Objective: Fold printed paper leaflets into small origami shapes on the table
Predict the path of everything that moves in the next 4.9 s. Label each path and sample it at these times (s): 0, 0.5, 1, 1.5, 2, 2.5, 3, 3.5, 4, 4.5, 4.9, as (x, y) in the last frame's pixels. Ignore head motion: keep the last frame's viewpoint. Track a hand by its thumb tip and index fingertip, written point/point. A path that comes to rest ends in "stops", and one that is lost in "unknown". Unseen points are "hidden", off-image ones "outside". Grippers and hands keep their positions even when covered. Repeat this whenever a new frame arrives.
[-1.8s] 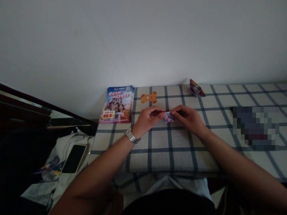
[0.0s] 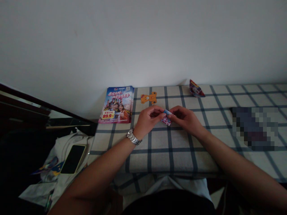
left hand: (166, 115)/(164, 112) (167, 116)/(166, 112) (168, 115)/(164, 116) (167, 117)/(165, 118) (166, 115)/(165, 115) (167, 116)/(166, 115) (166, 115)/(165, 115) (167, 116)/(166, 114) (166, 116)/(166, 116) (165, 114)/(165, 114) (168, 119)/(166, 116)
right hand: (168, 117)/(168, 115) (166, 123)/(168, 121) (167, 120)/(168, 118) (169, 116)/(169, 115) (169, 117)/(170, 115) (169, 116)/(169, 116) (171, 114)/(172, 115) stops

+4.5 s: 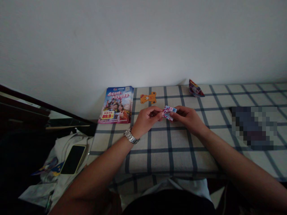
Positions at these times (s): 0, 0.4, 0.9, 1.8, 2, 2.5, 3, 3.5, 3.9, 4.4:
left hand: (165, 114)/(164, 114) (168, 119)/(165, 116) (166, 116)/(165, 116) (166, 116)/(165, 116) (166, 116)/(164, 118) (164, 117)/(166, 113) (166, 117)/(166, 116) (164, 114)/(163, 112) (161, 112)/(161, 111) (158, 113)/(160, 112)
right hand: (170, 115)/(169, 115) (171, 113)/(171, 115) (168, 117)/(170, 120) (170, 116)/(170, 119) (169, 117)/(168, 118) (169, 116)/(168, 115) (168, 117)/(169, 118) (171, 114)/(171, 112) (172, 112)/(171, 110) (173, 113)/(169, 110)

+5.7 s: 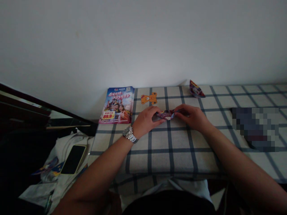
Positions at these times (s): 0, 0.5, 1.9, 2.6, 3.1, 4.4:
left hand: (165, 121)/(161, 115) (162, 117)/(158, 114) (165, 120)/(167, 117) (165, 117)/(165, 112) (164, 117)/(165, 115) (166, 116)/(165, 118)
right hand: (175, 115)/(174, 112) (176, 113)/(176, 112) (171, 120)/(169, 117) (171, 118)/(171, 111) (170, 119)/(171, 115) (169, 118)/(168, 114)

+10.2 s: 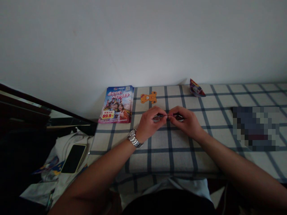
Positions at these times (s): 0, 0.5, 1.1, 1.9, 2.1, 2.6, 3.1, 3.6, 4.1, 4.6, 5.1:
left hand: (167, 117)/(166, 117) (165, 116)/(165, 116) (165, 115)/(165, 116) (166, 116)/(166, 117) (165, 116)/(165, 116) (166, 117)/(166, 116) (166, 117)/(166, 119) (164, 116)/(166, 117) (166, 117)/(167, 115) (162, 111)/(161, 111) (164, 113)/(163, 113)
right hand: (169, 118)/(169, 117) (170, 116)/(169, 115) (170, 116)/(169, 113) (170, 118)/(168, 116) (170, 117)/(168, 114) (170, 116)/(169, 115) (170, 119)/(171, 119) (171, 117)/(170, 114) (172, 115)/(172, 115) (175, 112)/(176, 110) (171, 114)/(171, 113)

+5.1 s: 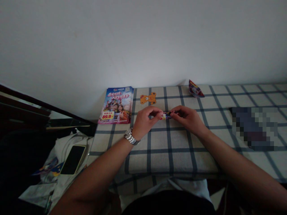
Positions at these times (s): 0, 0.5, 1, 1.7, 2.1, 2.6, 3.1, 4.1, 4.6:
left hand: (163, 113)/(162, 114) (164, 115)/(164, 115) (165, 117)/(164, 117) (165, 117)/(166, 118) (168, 120)/(167, 117) (164, 115)/(162, 111) (167, 118)/(165, 113) (167, 118)/(166, 115) (166, 119)/(166, 109)
right hand: (170, 115)/(170, 113) (171, 115)/(170, 114) (170, 117)/(169, 115) (171, 118)/(169, 117) (171, 118)/(169, 108) (173, 112)/(177, 112) (169, 117)/(169, 114) (169, 116)/(170, 115) (168, 117)/(171, 116)

